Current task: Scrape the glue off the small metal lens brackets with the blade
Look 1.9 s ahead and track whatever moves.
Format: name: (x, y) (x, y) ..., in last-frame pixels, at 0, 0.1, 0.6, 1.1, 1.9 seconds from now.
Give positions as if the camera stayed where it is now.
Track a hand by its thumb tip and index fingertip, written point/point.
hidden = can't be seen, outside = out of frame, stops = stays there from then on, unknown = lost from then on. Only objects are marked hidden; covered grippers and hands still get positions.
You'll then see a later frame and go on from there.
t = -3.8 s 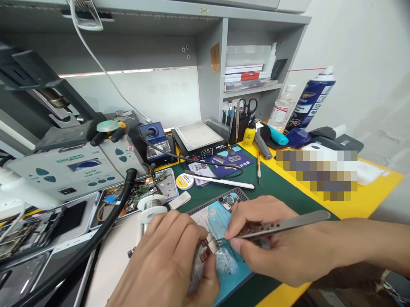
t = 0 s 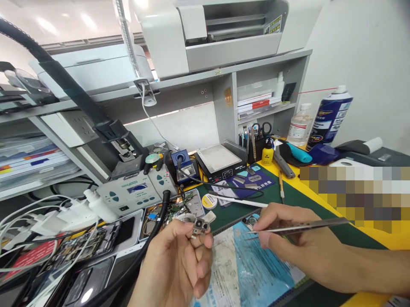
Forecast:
metal tweezers with perforated handle: (296, 228) (296, 228) (295, 229) (295, 227) (287, 260)
silver dual-lens phone camera module: (201, 227) (202, 226) (201, 227) (204, 226) (231, 238)
left hand: (196, 222)/(211, 241) (196, 222)/(211, 243) (197, 223)/(210, 239) (199, 223)/(212, 246) (225, 233)/(223, 279)
right hand: (256, 231)/(258, 238) (256, 231)/(258, 238) (257, 235)/(257, 242) (255, 232)/(252, 234) (245, 257)/(239, 237)

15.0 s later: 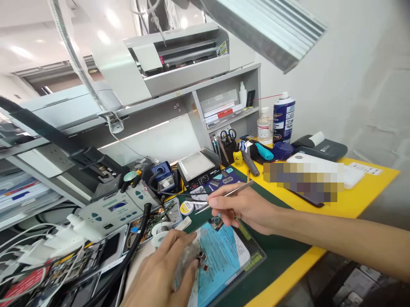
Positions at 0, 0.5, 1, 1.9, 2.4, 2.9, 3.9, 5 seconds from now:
metal tweezers with perforated handle: (225, 195) (224, 190) (219, 194) (224, 201) (226, 203) (234, 181) (238, 179) (219, 183)
left hand: (192, 259)/(201, 238) (179, 260)/(180, 240) (144, 270)/(130, 285) (165, 263)/(164, 242) (167, 262)/(166, 266) (170, 252)/(174, 248) (211, 231)/(214, 207) unknown
right hand: (206, 202)/(208, 204) (206, 198)/(207, 202) (200, 201)/(198, 202) (203, 204)/(211, 214) (202, 206)/(218, 219) (210, 176)/(222, 198) (216, 175)/(216, 182) (207, 191)/(209, 201)

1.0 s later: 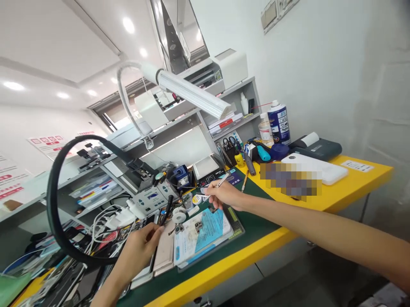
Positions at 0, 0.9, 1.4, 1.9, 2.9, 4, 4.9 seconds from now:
metal tweezers with perforated handle: (215, 188) (216, 192) (213, 191) (221, 178) (230, 177) (213, 179) (216, 183)
left hand: (167, 229)/(160, 237) (179, 228)/(179, 218) (181, 229)/(180, 232) (181, 221)/(184, 219) (208, 212)/(212, 197) unknown
right hand: (201, 191)/(201, 193) (201, 193)/(207, 200) (197, 192)/(210, 202) (205, 174)/(214, 190) (214, 174)/(215, 179) (204, 185)/(206, 192) (207, 186)/(213, 195)

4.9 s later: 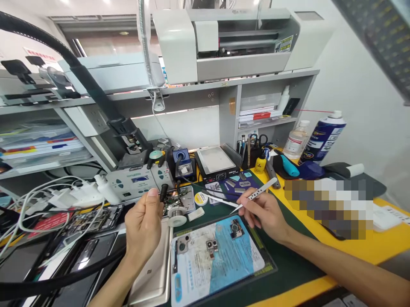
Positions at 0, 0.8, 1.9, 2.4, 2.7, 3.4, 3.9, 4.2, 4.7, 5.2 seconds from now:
metal tweezers with perforated handle: (253, 196) (261, 187) (274, 176) (231, 208) (232, 211) (232, 211) (231, 211) (231, 209) stops
left hand: (156, 191)/(155, 214) (183, 202)/(185, 200) (194, 228)/(190, 228) (197, 228)/(191, 226) (200, 228)/(193, 226) (200, 231)/(192, 229) (200, 231)/(191, 229) (202, 230)/(198, 225) (201, 228)/(202, 227) (200, 228)/(202, 228)
right hand: (239, 197)/(239, 209) (242, 184)/(239, 187) (252, 180)/(248, 178) (211, 220)/(213, 217) (210, 227)/(211, 220) (212, 225)/(214, 222) (212, 225)/(214, 222) (213, 220)/(216, 217) stops

